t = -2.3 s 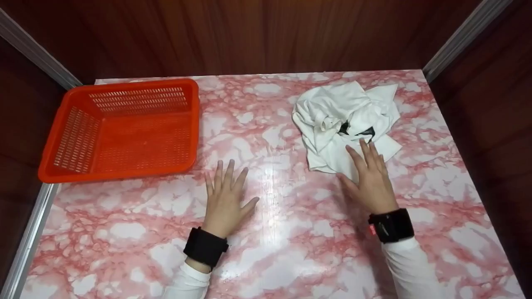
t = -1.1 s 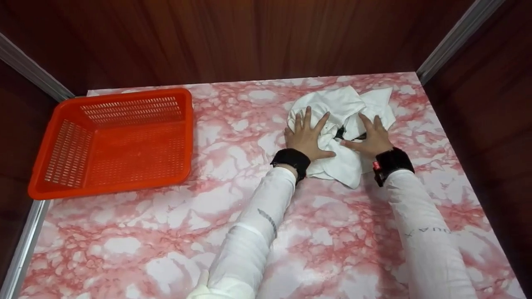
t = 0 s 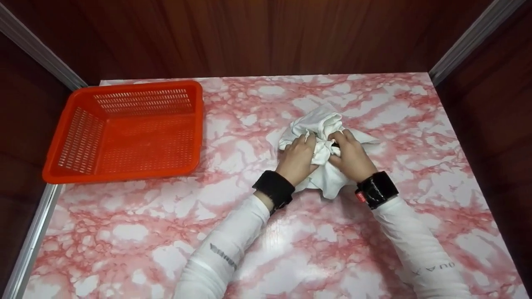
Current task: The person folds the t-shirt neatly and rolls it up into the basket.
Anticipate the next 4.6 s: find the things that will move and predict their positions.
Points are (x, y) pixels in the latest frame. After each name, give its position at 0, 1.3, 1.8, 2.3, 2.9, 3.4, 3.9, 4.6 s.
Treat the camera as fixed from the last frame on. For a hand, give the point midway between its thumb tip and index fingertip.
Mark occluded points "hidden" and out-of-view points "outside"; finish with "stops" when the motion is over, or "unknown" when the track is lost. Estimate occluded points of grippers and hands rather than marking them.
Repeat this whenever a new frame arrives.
white t-shirt with black print: (324, 149) (291, 208) (290, 205) (291, 204) (296, 202) (297, 201) (294, 200) (307, 189)
left hand: (320, 146) (265, 191) (280, 183) (279, 177) (250, 166) (254, 186) (247, 188) (225, 158)
right hand: (330, 146) (346, 193) (328, 177) (331, 171) (348, 161) (339, 171) (324, 165) (402, 147)

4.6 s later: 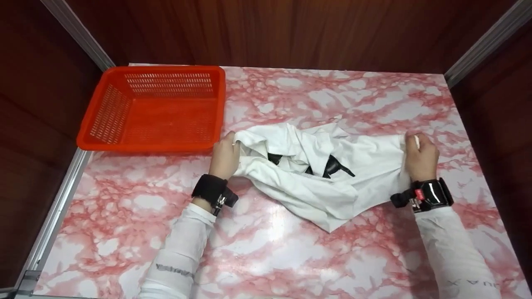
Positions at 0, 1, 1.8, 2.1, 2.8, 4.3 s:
white t-shirt with black print: (320, 170) (337, 171) (334, 174) (334, 174) (335, 174) hidden
left hand: (243, 138) (234, 149) (277, 140) (316, 133) (342, 139) unknown
right hand: (414, 138) (464, 164) (436, 146) (421, 134) (395, 142) unknown

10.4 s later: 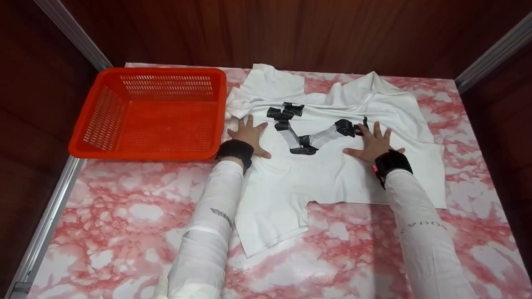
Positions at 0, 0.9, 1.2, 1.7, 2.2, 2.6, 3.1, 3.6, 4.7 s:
white t-shirt with black print: (331, 145) (329, 143) (329, 145) (329, 145) (329, 146) (328, 146) (329, 148) (328, 158) (329, 159)
left hand: (272, 137) (262, 142) (252, 171) (264, 243) (262, 233) (256, 222) (261, 234) (251, 248) (254, 202)
right hand: (355, 135) (374, 145) (409, 177) (425, 197) (427, 189) (429, 184) (443, 194) (456, 205) (466, 193)

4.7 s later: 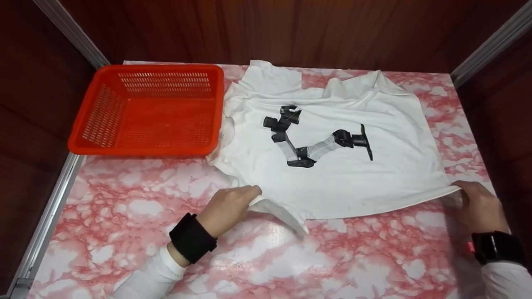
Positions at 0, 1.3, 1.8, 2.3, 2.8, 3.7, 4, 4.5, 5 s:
white t-shirt with black print: (326, 154) (327, 128) (326, 128) (326, 130) (327, 137) (327, 149) (328, 153) (328, 160) (328, 163)
left hand: (253, 196) (249, 94) (277, 146) unknown
right hand: (461, 185) (441, 123) (394, 144) (394, 148) (396, 159) (399, 178) (401, 182) (403, 189) (404, 193)

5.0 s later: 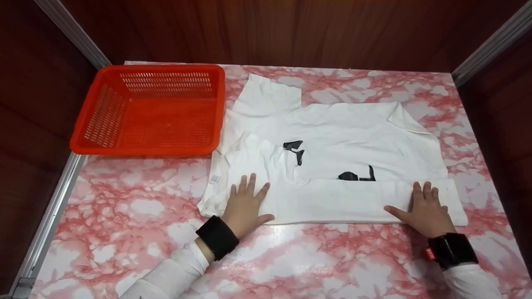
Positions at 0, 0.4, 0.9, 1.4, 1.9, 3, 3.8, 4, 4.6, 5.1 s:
left hand: (275, 197) (272, 181) (291, 127) (281, 106) (266, 101) (253, 100) (252, 97) (253, 93) (267, 89) (257, 87)
right hand: (405, 192) (409, 187) (404, 152) (396, 125) (391, 121) (393, 121) (399, 119) (402, 119) (421, 110) (425, 111)

